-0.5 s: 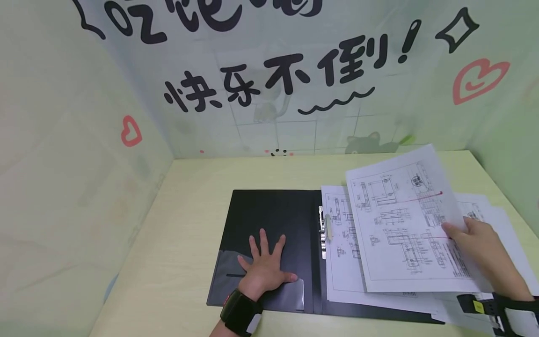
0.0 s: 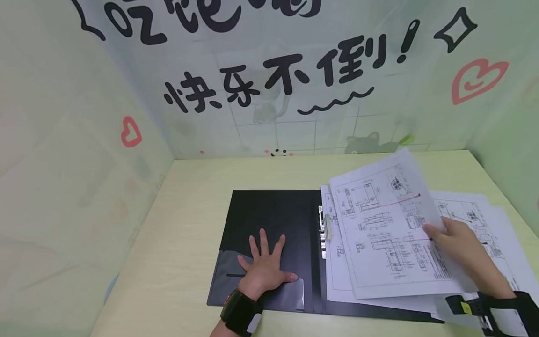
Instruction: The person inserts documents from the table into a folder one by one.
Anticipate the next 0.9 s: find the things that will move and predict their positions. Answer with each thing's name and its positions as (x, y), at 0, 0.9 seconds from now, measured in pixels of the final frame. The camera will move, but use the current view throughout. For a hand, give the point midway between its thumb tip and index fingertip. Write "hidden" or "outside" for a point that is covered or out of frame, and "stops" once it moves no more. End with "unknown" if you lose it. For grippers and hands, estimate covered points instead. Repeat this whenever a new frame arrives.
technical drawing sheet with red lines: (391, 229) (374, 240)
right hand: (416, 221) (388, 230)

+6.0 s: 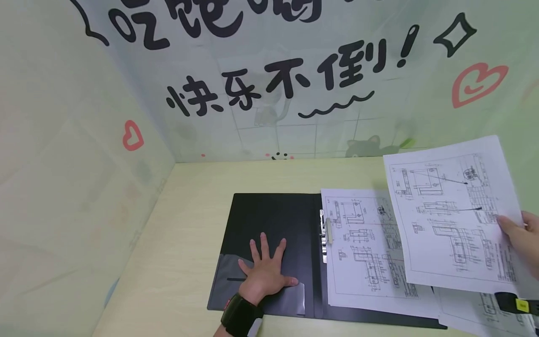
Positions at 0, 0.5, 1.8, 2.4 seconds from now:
technical drawing sheet with thin black marks: hidden (432, 216) (381, 241) (377, 245)

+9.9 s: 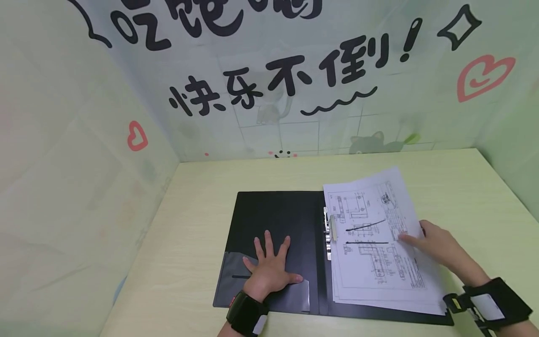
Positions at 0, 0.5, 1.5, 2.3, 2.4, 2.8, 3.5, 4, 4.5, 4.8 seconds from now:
right hand: (397, 228) (405, 226) (320, 208) (315, 217) (315, 220) (312, 232) (326, 223) (327, 227) stops

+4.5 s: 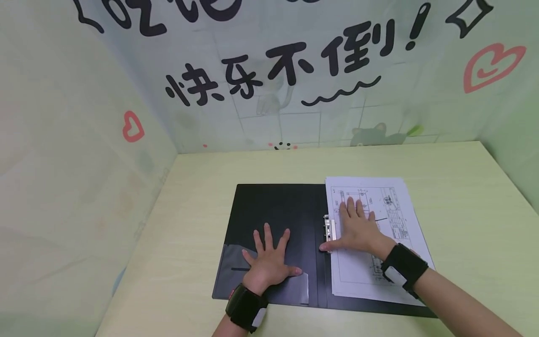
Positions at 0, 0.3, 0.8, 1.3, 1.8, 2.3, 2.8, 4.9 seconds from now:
black folder with metal clip: (320, 245) (320, 245) (320, 245) (320, 245) (320, 244) (314, 241) (302, 240) hidden
right hand: (327, 222) (327, 222) (332, 226) (371, 245) (369, 245) (361, 241) (351, 237) unknown

